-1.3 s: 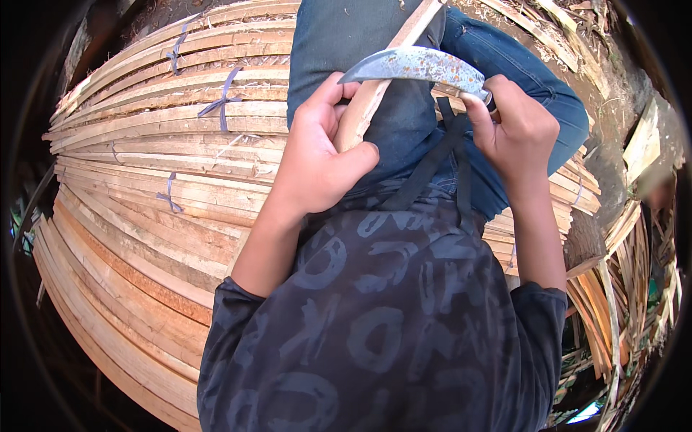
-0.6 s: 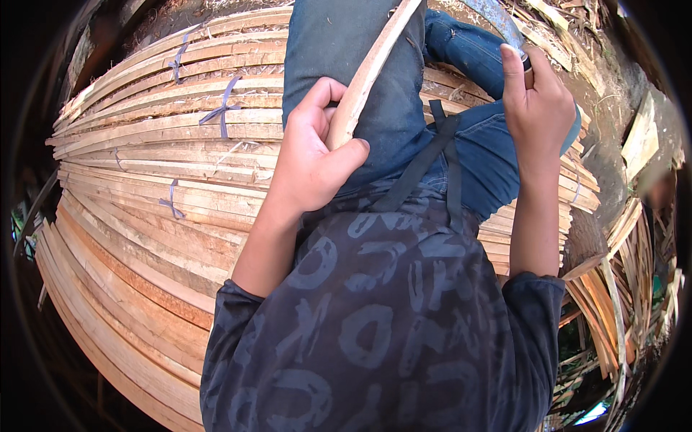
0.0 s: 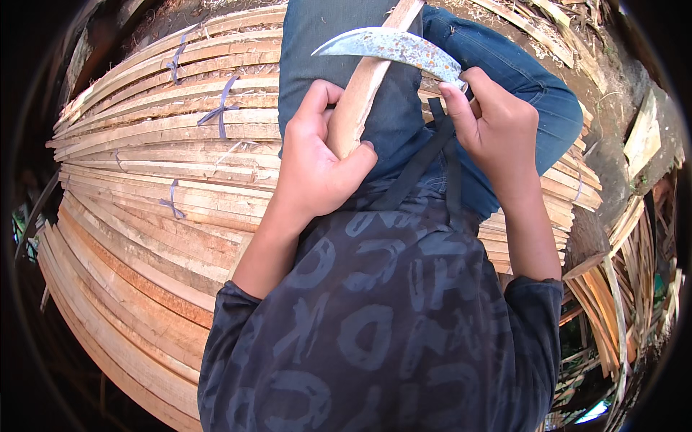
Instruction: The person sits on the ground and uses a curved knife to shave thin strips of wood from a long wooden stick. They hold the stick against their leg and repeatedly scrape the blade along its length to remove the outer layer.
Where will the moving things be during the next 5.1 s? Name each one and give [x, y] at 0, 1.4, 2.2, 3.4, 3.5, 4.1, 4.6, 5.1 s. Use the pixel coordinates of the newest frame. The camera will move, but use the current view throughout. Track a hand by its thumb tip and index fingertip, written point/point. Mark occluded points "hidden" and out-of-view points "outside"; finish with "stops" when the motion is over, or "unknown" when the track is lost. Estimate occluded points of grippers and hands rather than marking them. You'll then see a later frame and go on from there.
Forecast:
long flat wooden stick: [402, 16] [448, 36] [508, 50] [477, 45] [479, 49] [419, 92] [426, 64] [427, 42]
curved knife with wooden handle: [416, 52] [577, 35] [626, 109] [483, 143] [492, 141] [562, 118] [563, 59] [465, 51]
left hand: [364, 143]/[350, 114] [309, 170]/[263, 150] [257, 187]/[213, 132] [327, 208]/[370, 143] [305, 211]/[360, 127] [245, 238]/[248, 168] [264, 203]/[263, 201] [297, 210]/[293, 213]
right hand: [438, 87]/[464, 93] [557, 42]/[533, 51] [567, 67]/[577, 105] [379, 123]/[421, 142] [388, 122]/[428, 142] [471, 86]/[500, 117] [464, 47]/[504, 74] [461, 81]/[481, 99]

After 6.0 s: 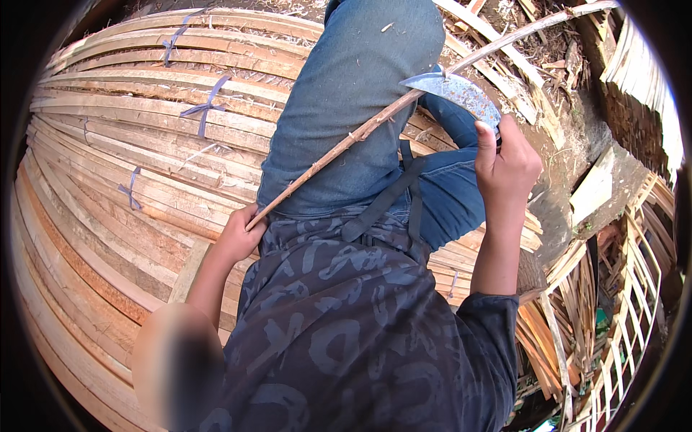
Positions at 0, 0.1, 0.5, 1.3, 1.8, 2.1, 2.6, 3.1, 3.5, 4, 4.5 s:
long flat wooden stick: [415, 95] [422, 93] [436, 87] [407, 95] [437, 86] [404, 89] [433, 77] [437, 83] [422, 83] [439, 81] [430, 80]
curved knife with wooden handle: [474, 99] [558, 85] [456, 117] [467, 88] [574, 113] [460, 81] [627, 119] [576, 62] [550, 46] [568, 51] [479, 64]
right hand: [484, 118]/[499, 129] [548, 111]/[542, 127] [465, 138]/[484, 151] [467, 101]/[499, 114] [566, 127]/[555, 150] [463, 104]/[496, 121] [610, 126]/[590, 144] [568, 72]/[575, 93] [545, 72]/[563, 104] [554, 69]/[559, 93] [483, 74]/[521, 95]

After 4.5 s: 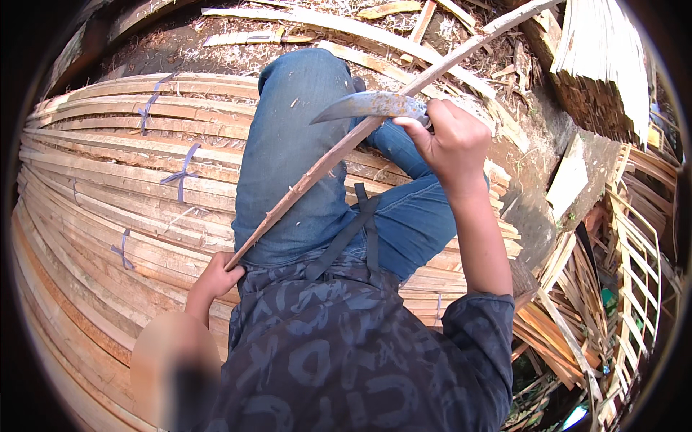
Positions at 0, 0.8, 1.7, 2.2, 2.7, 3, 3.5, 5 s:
long flat wooden stick: [373, 122] [388, 136] [390, 145] [364, 140] [372, 145] [362, 143] [361, 141] [375, 147]
curved knife with wooden handle: [395, 106] [409, 189] [526, 118] [411, 164] [460, 157] [411, 164] [516, 88] [442, 132]
left hand: [240, 269]/[233, 273] [251, 280]/[230, 252] [243, 268]/[227, 254] [243, 267]/[233, 264] [243, 264]/[233, 267] [243, 263]/[232, 268] [246, 263]/[235, 268] [246, 258]/[239, 258]
right hand: [398, 114]/[441, 121] [410, 205]/[444, 218] [512, 134]/[517, 154] [413, 179]/[448, 191] [459, 172]/[482, 188] [408, 181]/[450, 193] [508, 113]/[517, 142] [458, 159]/[475, 144]

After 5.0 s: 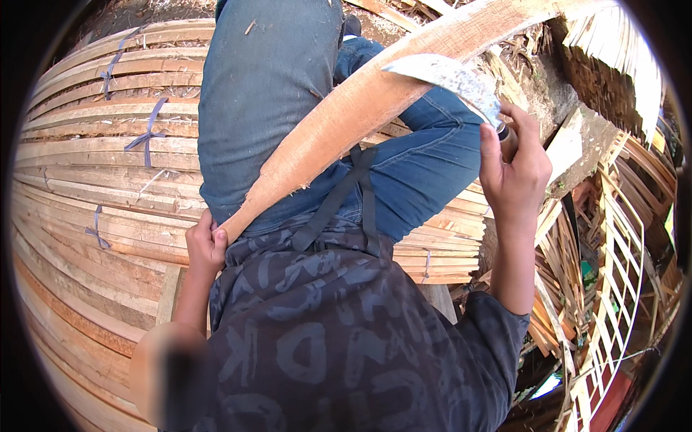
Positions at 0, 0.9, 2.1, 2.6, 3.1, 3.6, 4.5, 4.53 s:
long flat wooden stick: [373, 93] [358, 98] [387, 87] [378, 82] [372, 84] [363, 87] [373, 85] [377, 86]
curved knife with wooden handle: [467, 86] [449, 110] [567, 71] [447, 123] [489, 93] [458, 99] [545, 85] [560, 85]
left hand: [223, 226]/[216, 225] [223, 225]/[218, 218] [219, 222]/[215, 221] [206, 208]/[205, 226] [207, 207]/[201, 226] [200, 206]/[202, 214] [205, 204]/[200, 225] [206, 205]/[201, 227]
right hand: [485, 123]/[506, 109] [480, 162]/[490, 135] [561, 116]/[570, 105] [464, 167]/[484, 153] [498, 137]/[513, 131] [475, 147]/[493, 136] [545, 130]/[556, 126] [559, 130]/[567, 128]

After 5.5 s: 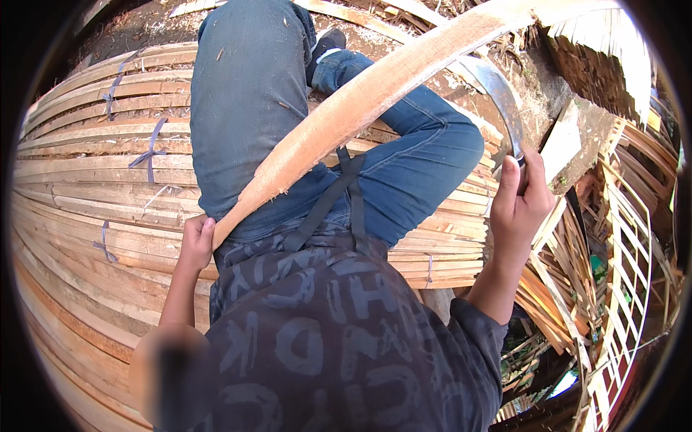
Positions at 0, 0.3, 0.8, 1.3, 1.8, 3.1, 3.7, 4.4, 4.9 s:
long flat wooden stick: [373, 90] [378, 77] [387, 82] [381, 87] [378, 86] [345, 99] [355, 110] [351, 122] [349, 88]
curved knife with wooden handle: [506, 105] [540, 68] [530, 58] [498, 69] [492, 64] [401, 91] [470, 75] [472, 89] [421, 74]
left hand: [211, 217]/[207, 236] [213, 217]/[212, 235] [215, 213]/[210, 233] [216, 213]/[211, 230] [215, 213]/[209, 231] [195, 258]/[212, 243] [208, 257]/[214, 244] [226, 227]/[221, 251] [228, 221]/[218, 243]
right hand: [505, 156]/[515, 145] [545, 105]/[547, 105] [535, 101]/[542, 100] [504, 109]/[515, 107] [513, 102]/[528, 99] [400, 131]/[406, 131] [426, 79]/[445, 87] [419, 88]/[441, 101] [393, 105]/[386, 119]

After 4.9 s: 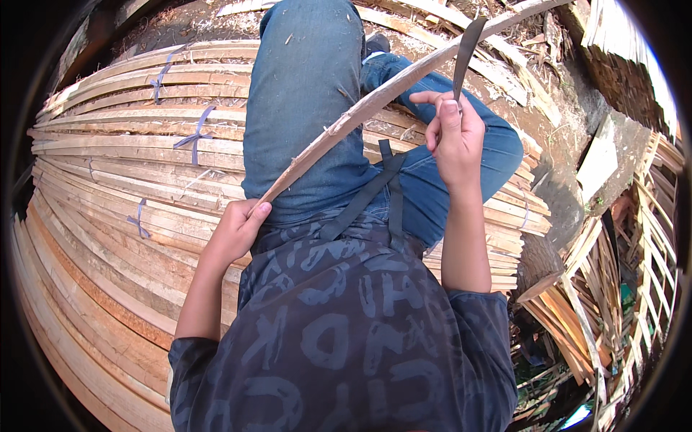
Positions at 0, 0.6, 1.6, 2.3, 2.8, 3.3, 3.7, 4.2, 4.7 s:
long flat wooden stick: [395, 86] [379, 113] [394, 103] [396, 97] [408, 91] [416, 93] [410, 88] [419, 89] [399, 93]
curved knife with wooden handle: [462, 70] [423, 103] [529, 84] [455, 91] [546, 66] [463, 85] [471, 71] [543, 61] [437, 85]
left hand: [268, 202]/[255, 224] [278, 203]/[265, 213] [281, 202]/[266, 213] [282, 201]/[266, 214] [283, 199]/[268, 212] [281, 199]/[264, 214] [281, 197]/[265, 213] [283, 193]/[264, 214] [278, 190]/[255, 214]
right hand: [436, 98]/[430, 112] [436, 137]/[453, 150] [526, 112]/[529, 134] [466, 122]/[487, 140] [540, 95]/[542, 115] [474, 122]/[492, 142] [484, 96]/[500, 107] [544, 90]/[546, 110] [449, 115]/[475, 131]

